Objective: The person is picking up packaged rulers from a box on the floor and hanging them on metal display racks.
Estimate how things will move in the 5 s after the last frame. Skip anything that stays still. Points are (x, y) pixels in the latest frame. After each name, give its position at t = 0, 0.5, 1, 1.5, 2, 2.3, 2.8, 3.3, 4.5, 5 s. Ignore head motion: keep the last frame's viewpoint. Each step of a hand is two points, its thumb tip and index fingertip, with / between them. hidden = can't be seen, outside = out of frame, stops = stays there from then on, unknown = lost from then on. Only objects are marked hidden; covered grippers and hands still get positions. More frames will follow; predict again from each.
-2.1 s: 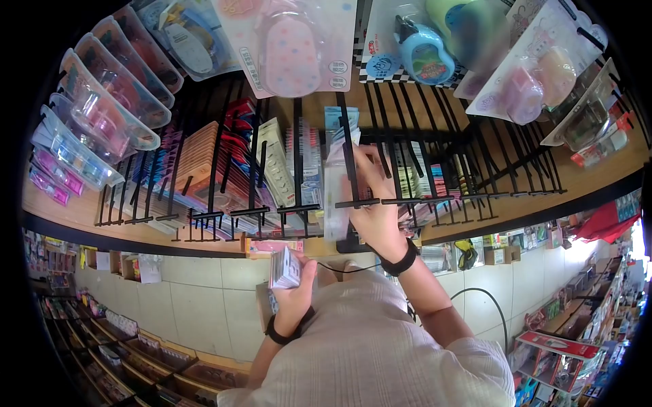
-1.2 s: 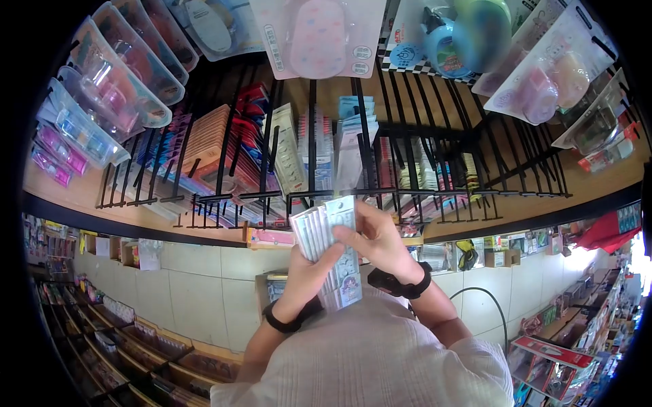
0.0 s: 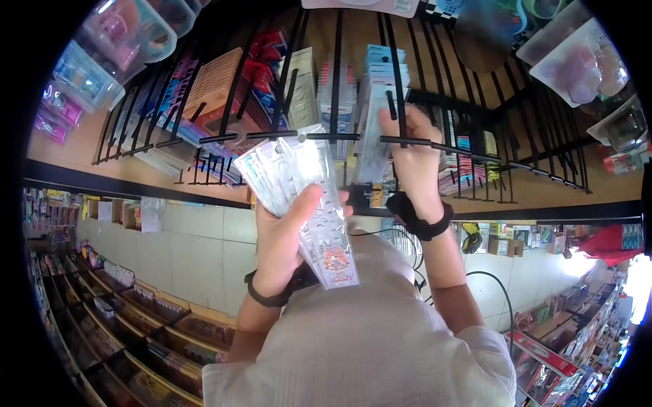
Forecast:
stack of packaged rulers: (290, 198) (320, 196) (317, 201) (329, 200) (334, 189) (313, 188) (313, 194) (314, 188) (317, 184) (322, 199)
blue packaged ruler: (375, 142) (374, 112) hidden hidden hidden hidden hidden hidden hidden hidden
lilac packaged ruler: (324, 216) (363, 211) (382, 157) (378, 112) (378, 112) hidden hidden hidden hidden hidden
lilac packaged ruler: hidden hidden (331, 215) (342, 219) (374, 188) (384, 157) (370, 129) hidden hidden hidden
lilac packaged ruler: hidden hidden hidden hidden hidden (326, 208) (332, 217) (377, 177) hidden hidden
lilac packaged ruler: hidden hidden hidden hidden hidden hidden hidden (332, 203) (376, 174) (368, 123)
left hand: (314, 185)/(318, 169) (358, 196)/(353, 176) (347, 193)/(345, 186) (342, 181)/(361, 183) (363, 173)/(365, 165) (325, 168)/(339, 186) (303, 168)/(344, 185) (318, 163)/(337, 177) (331, 167)/(333, 180) (308, 162)/(337, 179)
right hand: (383, 117)/(387, 115) (369, 173)/(373, 162) (391, 132)/(397, 126) (367, 158)/(376, 150) (375, 163)/(382, 156) (394, 134)/(404, 134) (388, 113)/(402, 120) (389, 146)/(395, 138) (397, 139)/(402, 139) (397, 110)/(404, 116)

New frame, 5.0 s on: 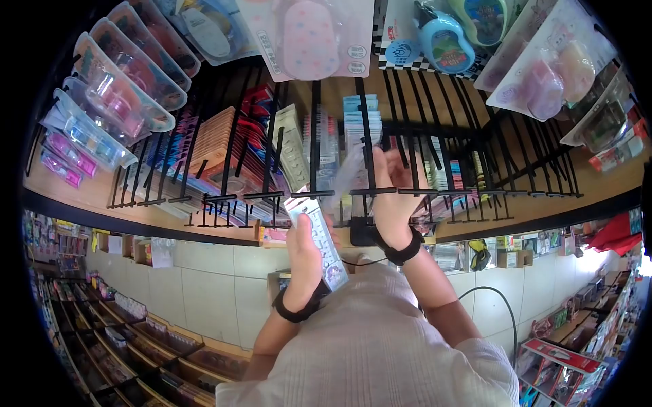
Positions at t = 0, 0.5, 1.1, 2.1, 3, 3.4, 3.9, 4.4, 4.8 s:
stack of packaged rulers: (316, 240) (308, 225) (315, 234) hidden hidden hidden hidden hidden hidden
lilac packaged ruler: (349, 171) (359, 162) hidden hidden hidden hidden hidden hidden hidden
blue packaged ruler: (324, 245) (346, 220) (360, 172) hidden hidden hidden hidden hidden hidden
pink packaged ruler: hidden (318, 237) (323, 243) (364, 191) hidden hidden hidden hidden hidden
pink packaged ruler: hidden hidden hidden (329, 238) (362, 189) (367, 196) (361, 180) (358, 172) (358, 172)
left hand: (300, 209)/(329, 221) (309, 207)/(325, 211) (309, 208)/(319, 201) (315, 208)/(327, 200) (368, 181)/(356, 169) (373, 180)/(357, 168) (368, 181)/(349, 164) (337, 250)/(340, 243) (256, 288)/(258, 286)
right hand: (375, 154)/(383, 158) (349, 210)/(352, 202) (363, 179)/(370, 177) (379, 178)/(387, 173) (377, 182)/(391, 175) (376, 183)/(393, 177) (374, 164)/(385, 162) (396, 217)/(399, 211) (328, 267)/(325, 264)

